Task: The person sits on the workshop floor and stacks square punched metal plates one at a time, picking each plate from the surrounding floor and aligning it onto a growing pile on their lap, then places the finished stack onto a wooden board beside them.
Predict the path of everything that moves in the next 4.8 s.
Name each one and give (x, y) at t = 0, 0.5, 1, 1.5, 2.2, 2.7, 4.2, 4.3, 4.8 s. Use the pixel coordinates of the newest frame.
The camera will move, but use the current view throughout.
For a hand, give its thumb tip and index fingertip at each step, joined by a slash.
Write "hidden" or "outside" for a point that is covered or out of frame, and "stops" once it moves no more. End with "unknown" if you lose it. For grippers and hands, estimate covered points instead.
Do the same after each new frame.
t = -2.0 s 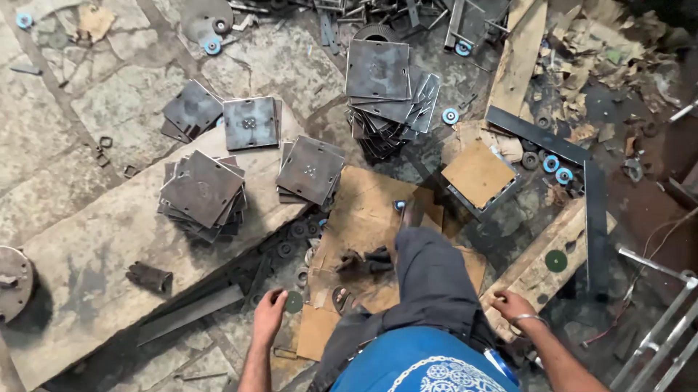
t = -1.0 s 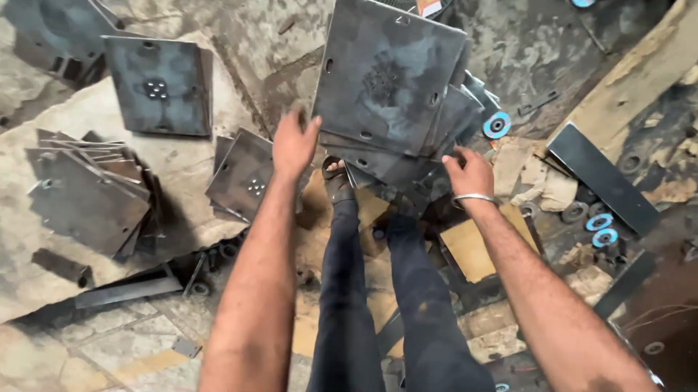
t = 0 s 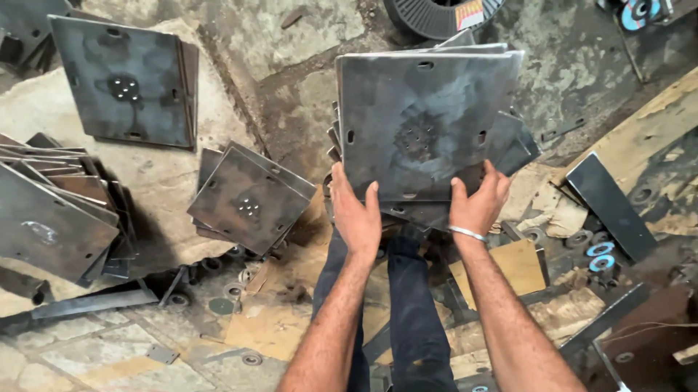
blue-grey square punched steel plate: (420, 131) (420, 127) (417, 125) (418, 120) (414, 121) (414, 118) (397, 123) (394, 122) (402, 121)
left hand: (375, 184)/(336, 164) (383, 187)/(341, 164) (381, 200)/(338, 168) (367, 200)/(343, 169) (362, 199)/(340, 176) (359, 199)/(340, 190) (358, 208)/(338, 203) (357, 208)/(337, 203) (351, 181)/(321, 167)
right hand: (455, 181)/(490, 161) (461, 177)/(488, 157) (463, 175)/(491, 150) (463, 193)/(486, 164) (464, 192)/(482, 170) (469, 190)/(484, 172) (467, 183)/(479, 169) stops

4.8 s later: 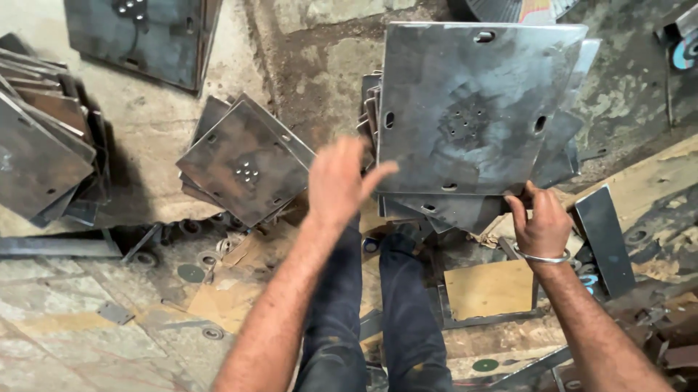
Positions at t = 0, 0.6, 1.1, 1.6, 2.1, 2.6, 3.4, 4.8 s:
blue-grey square punched steel plate: (467, 115) (465, 113) (468, 115) (468, 116) (477, 113) (470, 109) (268, 245) (282, 169)
rusty square punched steel plate: hidden hidden hidden hidden hidden hidden (465, 117) (400, 167)
left hand: (396, 169)/(365, 146) (413, 59)/(405, 29) (418, 61)/(424, 21) (414, 56)/(400, 30) (426, 58)/(424, 1) (404, 121)/(379, 100) (233, 276)/(239, 261) (347, 164)/(330, 164)
right hand: (509, 195)/(527, 185) (504, 194)/(524, 182) (504, 193)/(524, 181) (508, 194)/(527, 182) (505, 198)/(525, 185) (482, 159)/(541, 147) (399, 265)/(418, 238) (424, 206)/(464, 203)

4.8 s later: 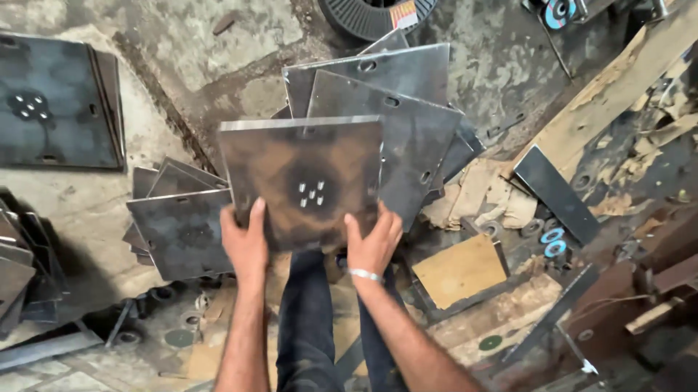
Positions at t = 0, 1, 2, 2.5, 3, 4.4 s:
rusty square punched steel plate: (310, 189) (374, 164) (375, 153) (380, 154) (391, 152) (155, 307)
left hand: (257, 204)/(245, 208) (302, 225)/(282, 189) (301, 214)/(282, 185) (306, 214)/(284, 188) (304, 211)/(287, 185) (173, 323)/(184, 289)
right hand: (347, 217)/(381, 202) (388, 237)/(415, 216) (396, 230)/(418, 211) (401, 232)/(418, 221) (402, 231)/(418, 223) (323, 267)/(318, 240)

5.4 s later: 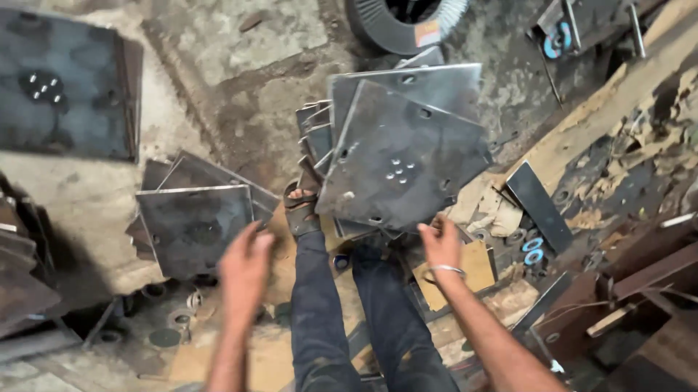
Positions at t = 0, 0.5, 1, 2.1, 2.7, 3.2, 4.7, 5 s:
grey square punched steel plate with pale spot: (400, 167) (426, 179) (419, 141) (408, 144) (423, 138) (412, 136) (392, 155) (439, 160)
left hand: (266, 237)/(257, 223) (344, 246)/(318, 225) (363, 219)/(326, 188) (340, 217)/(321, 190) (340, 213)/(323, 191) (337, 214)/(321, 195) (341, 230)/(325, 200) (348, 172)/(329, 154)
right hand: (421, 226)/(436, 218) (413, 250)/(430, 236) (433, 200)/(460, 179) (435, 203)/(452, 181) (441, 201)/(457, 181) (438, 149)/(452, 119) (407, 137)/(426, 101) (459, 172)/(470, 157)

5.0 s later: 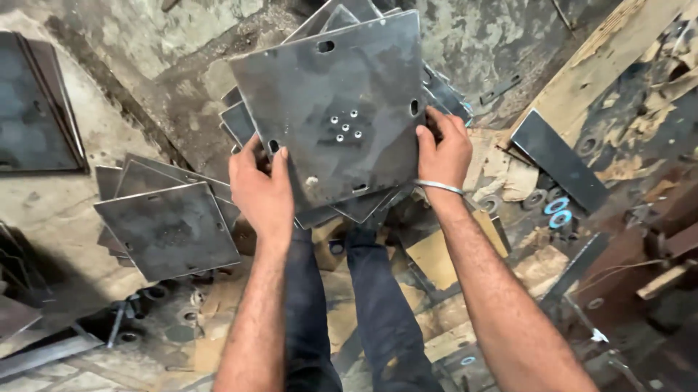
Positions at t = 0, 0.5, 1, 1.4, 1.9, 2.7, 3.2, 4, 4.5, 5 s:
grey square punched steel plate with pale spot: (344, 123) (338, 122) (340, 126) (337, 124) (335, 124) (331, 123) (332, 120) (336, 151) (305, 123) (327, 125)
left hand: (284, 152)/(260, 136) (275, 147)/(258, 141) (268, 140)/(253, 137) (262, 146)/(247, 137) (261, 143)/(243, 149) (254, 152)/(240, 145) (255, 138)/(246, 147) (301, 209)/(303, 219) (337, 187)/(351, 200) (265, 161)/(255, 165)
right hand: (420, 129)/(429, 108) (415, 117)/(422, 108) (415, 112)/(422, 104) (408, 106)/(420, 104) (406, 106)/(419, 103) (404, 104)/(418, 102) (406, 103)/(416, 100) (379, 97)/(392, 96) (294, 33)/outside (399, 114)/(408, 97)

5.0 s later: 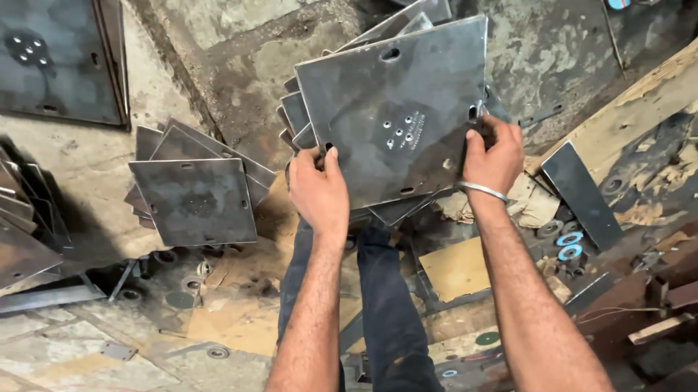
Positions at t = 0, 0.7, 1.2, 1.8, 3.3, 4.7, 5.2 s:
grey square punched steel plate with pale spot: (399, 128) (398, 131) (396, 121) (395, 120) (398, 146) (420, 149) (407, 174)
left hand: (333, 151)/(321, 152) (344, 183)/(322, 168) (346, 206)/(326, 185) (343, 208)/(324, 186) (336, 176)/(319, 165) (366, 232)/(343, 210) (331, 227)/(316, 215)
right hand: (472, 134)/(485, 118) (467, 174)/(485, 151) (467, 184)/(479, 170) (469, 186)/(482, 175) (471, 151)/(485, 130) (488, 178)/(509, 173) (449, 213)/(470, 210)

